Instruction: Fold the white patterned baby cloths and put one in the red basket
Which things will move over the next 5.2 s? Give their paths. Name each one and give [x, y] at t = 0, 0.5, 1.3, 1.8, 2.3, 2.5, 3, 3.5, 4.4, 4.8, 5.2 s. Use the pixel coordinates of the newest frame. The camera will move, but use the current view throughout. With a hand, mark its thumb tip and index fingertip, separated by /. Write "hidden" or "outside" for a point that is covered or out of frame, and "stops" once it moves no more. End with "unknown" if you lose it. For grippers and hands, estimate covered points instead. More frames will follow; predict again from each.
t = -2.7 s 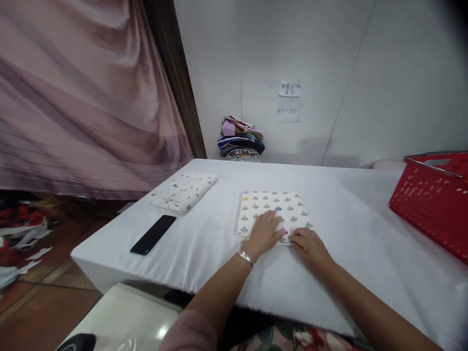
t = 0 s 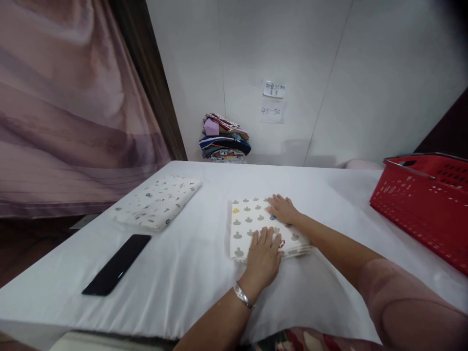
white mushroom-print baby cloth: [268, 226] [268, 226] [268, 226] [277, 226] [291, 229] [293, 230] [292, 229] [284, 227] stops
left hand: [281, 252]/[280, 236] [282, 252]/[281, 236] [284, 256]/[281, 239] [252, 242]/[249, 234] [267, 258]/[265, 250] [252, 240]/[246, 229] [244, 223]/[243, 211] [240, 214]/[243, 209] [290, 250]/[291, 237] [278, 238]/[280, 232] [253, 218]/[248, 212]
right hand: [268, 210]/[268, 201] [279, 210]/[282, 200] [301, 229]/[300, 220] [308, 228]/[308, 221] [322, 220]/[323, 209] [303, 232]/[297, 216] [283, 243]/[279, 227] [281, 240]/[278, 225] [304, 229]/[305, 217] [315, 220]/[317, 213] [314, 222]/[315, 212]

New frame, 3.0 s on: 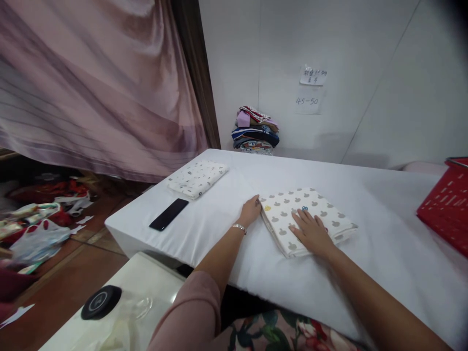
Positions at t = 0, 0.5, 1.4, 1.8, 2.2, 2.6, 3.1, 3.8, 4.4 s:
white mushroom-print baby cloth: [305, 218] [297, 216] [297, 214] [298, 216] [298, 218] [314, 223] stops
left hand: [259, 205]/[260, 195] [257, 197]/[260, 194] [297, 234]/[301, 224] [286, 222]/[291, 217] [268, 202]/[264, 196] [280, 222]/[277, 220] [294, 233]/[295, 218] [294, 232]/[296, 217] [288, 212]/[282, 205]
right hand: [293, 228]/[291, 215] [290, 224]/[290, 212] [317, 221]/[322, 211] [333, 215]/[337, 210] [331, 217]/[336, 209] [327, 199]/[328, 189] [294, 201]/[297, 192] [297, 213]/[300, 203] [340, 246]/[345, 236]

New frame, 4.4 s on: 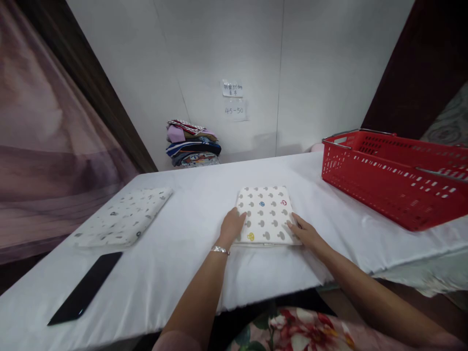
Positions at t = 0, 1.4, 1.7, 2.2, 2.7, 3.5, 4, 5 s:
white mushroom-print baby cloth: [265, 214] [253, 225] [252, 225] [253, 225] [252, 225] [252, 225] [252, 225] [239, 219]
left hand: [245, 214]/[239, 210] [238, 229]/[233, 219] [239, 220]/[234, 212] [241, 222]/[236, 213] unknown
right hand: [288, 224]/[291, 214] [268, 199]/[269, 203] [261, 193]/[264, 198] [261, 193]/[261, 186] [246, 205]/[254, 193] [247, 205]/[255, 194] [258, 218]/[264, 208] [263, 240]/[264, 222]

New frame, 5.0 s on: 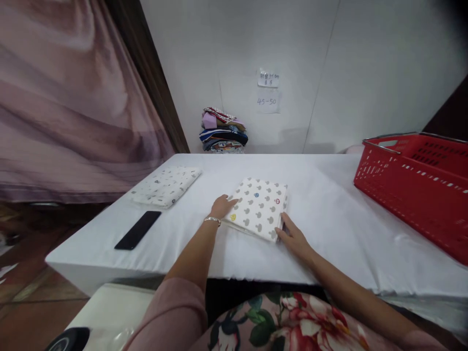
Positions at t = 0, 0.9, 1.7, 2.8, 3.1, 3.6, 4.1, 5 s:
left hand: [238, 200]/[230, 196] [281, 222]/[279, 217] [277, 211]/[276, 213] [280, 211]/[277, 213] [278, 210]/[277, 213] [284, 212]/[278, 210] [280, 212]/[277, 210] [279, 208]/[277, 205]
right hand: [277, 229]/[280, 213] [288, 214]/[288, 213] [285, 208]/[286, 212] [290, 207]/[290, 211] [287, 208]/[289, 214] [286, 209]/[287, 212] [286, 207]/[288, 214] [285, 207]/[287, 210]

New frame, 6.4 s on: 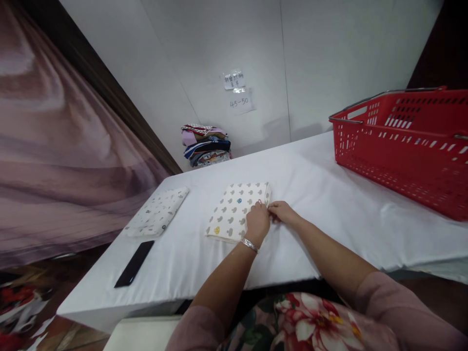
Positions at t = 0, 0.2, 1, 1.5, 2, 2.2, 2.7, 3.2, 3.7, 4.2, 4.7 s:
white mushroom-print baby cloth: [238, 210] [238, 210] [234, 215] [235, 215] [239, 216] [240, 217] [214, 194] [236, 215] [238, 217] stops
left hand: [265, 213]/[263, 206] [266, 215]/[265, 209] [273, 241]/[270, 222] [269, 248]/[267, 230] [216, 224]/[210, 220] [217, 222]/[217, 224] [195, 200]/[193, 196] [220, 247]/[229, 243] [209, 209]/[208, 210] [212, 211]/[212, 211] [211, 202]/[214, 209]
right hand: [267, 211]/[267, 213] [267, 211]/[267, 212] [254, 193]/[252, 185] [253, 200]/[254, 192] [251, 192]/[252, 184] [249, 194]/[249, 185] [238, 178]/[237, 176] [267, 200]/[262, 197] [259, 190]/[262, 187] [255, 192]/[257, 185] [250, 184]/[256, 181]

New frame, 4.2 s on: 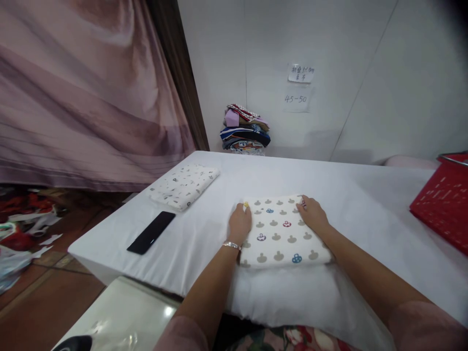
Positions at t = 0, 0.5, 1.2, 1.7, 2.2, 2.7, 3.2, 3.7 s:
white mushroom-print baby cloth: [282, 228] [282, 228] [281, 229] [281, 229] [281, 229] [282, 231] [284, 233] [313, 244]
left hand: [247, 207]/[245, 206] [248, 196]/[246, 204] [264, 202]/[260, 194] [263, 204]/[259, 198] [263, 205]/[259, 197] [261, 204]/[257, 196] [251, 207]/[248, 202] [273, 230]/[267, 231]
right hand: [299, 204]/[301, 197] [295, 193]/[300, 192] [295, 196]/[299, 195] [293, 196]/[297, 188] [281, 206]/[282, 197] [312, 232]/[312, 221] [321, 238]/[318, 223] [317, 222]/[314, 210]

